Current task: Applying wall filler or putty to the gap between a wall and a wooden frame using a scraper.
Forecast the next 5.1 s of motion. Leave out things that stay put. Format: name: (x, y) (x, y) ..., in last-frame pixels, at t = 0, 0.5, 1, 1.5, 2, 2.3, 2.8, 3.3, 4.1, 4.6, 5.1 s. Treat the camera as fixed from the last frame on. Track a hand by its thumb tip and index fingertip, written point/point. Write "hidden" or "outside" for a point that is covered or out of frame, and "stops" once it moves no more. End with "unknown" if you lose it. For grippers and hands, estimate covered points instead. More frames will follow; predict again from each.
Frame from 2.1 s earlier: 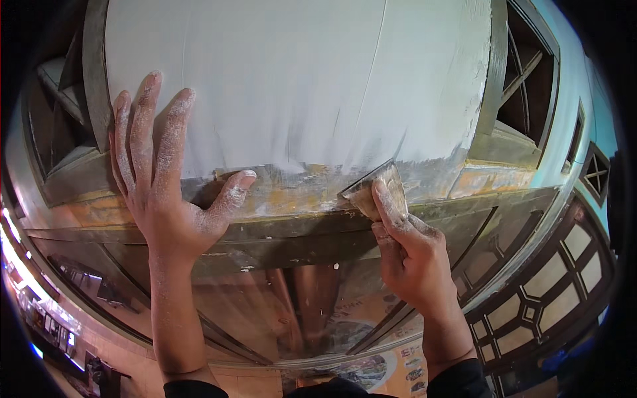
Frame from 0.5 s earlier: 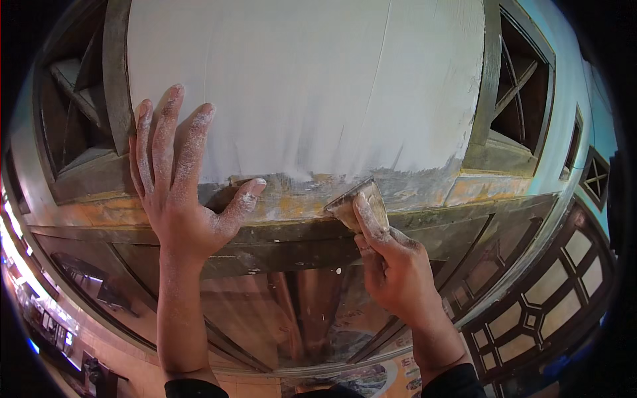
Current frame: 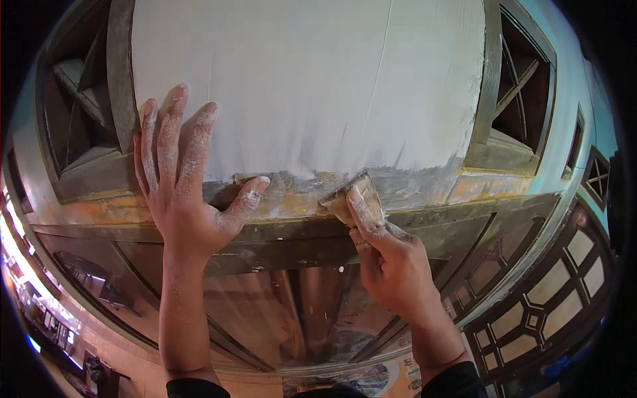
metal putty scraper: (352, 200) (347, 196) (357, 208) (346, 201) (348, 200) (352, 204) (344, 210) (336, 207) (335, 200) stops
right hand: (358, 248)/(348, 227) (353, 244)/(344, 226) (360, 250)/(351, 235) (355, 245)/(345, 224) (353, 245)/(343, 230) (354, 244)/(344, 228) (351, 251)/(342, 234) (344, 251)/(337, 235) (343, 248)/(333, 228) stops

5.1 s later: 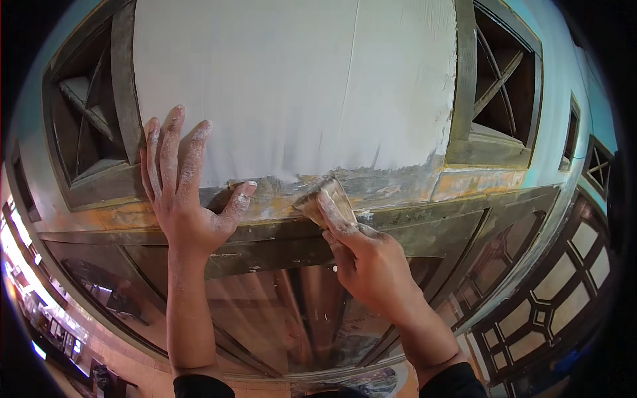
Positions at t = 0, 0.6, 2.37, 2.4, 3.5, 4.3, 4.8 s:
metal putty scraper: (325, 203) (328, 203) (318, 201) (321, 205) (320, 200) (326, 208) (357, 203)
right hand: (332, 247)/(324, 232) (333, 243)/(328, 230) (330, 248)/(322, 232) (330, 247)/(322, 233) (329, 246)/(319, 229) (332, 250)/(323, 234) (359, 243)/(351, 224)

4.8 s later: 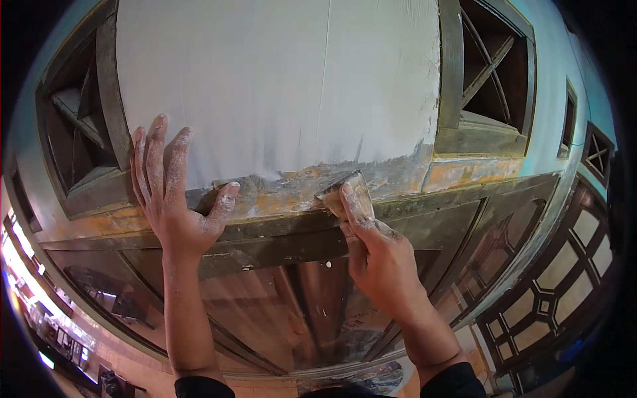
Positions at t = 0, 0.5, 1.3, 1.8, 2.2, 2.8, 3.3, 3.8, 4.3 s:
metal putty scraper: (347, 198) (404, 188) (406, 175) (404, 178) (403, 174) (400, 168) (403, 167) stops
left hand: (230, 180)/(188, 131) (231, 180)/(188, 132) (251, 185)/(232, 142) (272, 160)/(246, 110) (266, 154)/(243, 107) (266, 155)/(243, 109) stops
right hand: (351, 238)/(342, 220) (398, 223)/(399, 184) (407, 214)/(400, 193) (408, 220)/(399, 203) (408, 212)/(399, 195) (408, 209)/(400, 190) (410, 206)/(402, 194) (414, 204)/(407, 192) (414, 203)/(408, 191)

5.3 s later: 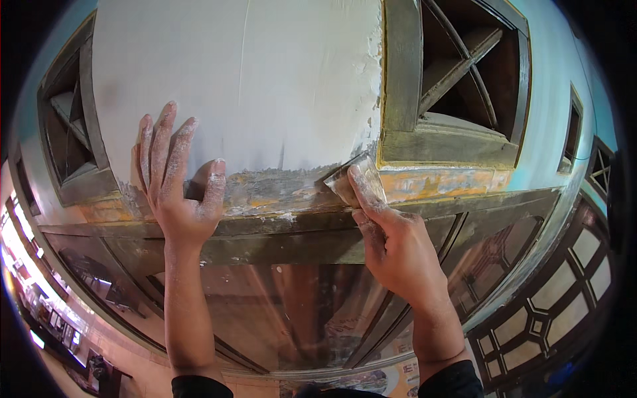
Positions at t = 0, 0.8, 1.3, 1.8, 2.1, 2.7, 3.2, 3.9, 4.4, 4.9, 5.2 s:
metal putty scraper: (355, 180) (351, 179) (351, 176) (355, 174) (364, 171) (366, 167) (364, 161) (365, 158) (367, 151) (365, 150) (362, 146)
right hand: (358, 220)/(352, 202) (355, 221)/(349, 205) (354, 222)/(347, 195) (359, 219)/(353, 201) (371, 217)/(365, 200) (374, 212)/(370, 200) (374, 205)/(368, 196) (375, 200)/(371, 192) (375, 193)/(375, 188) (371, 192)/(368, 181) (369, 189)/(368, 180)

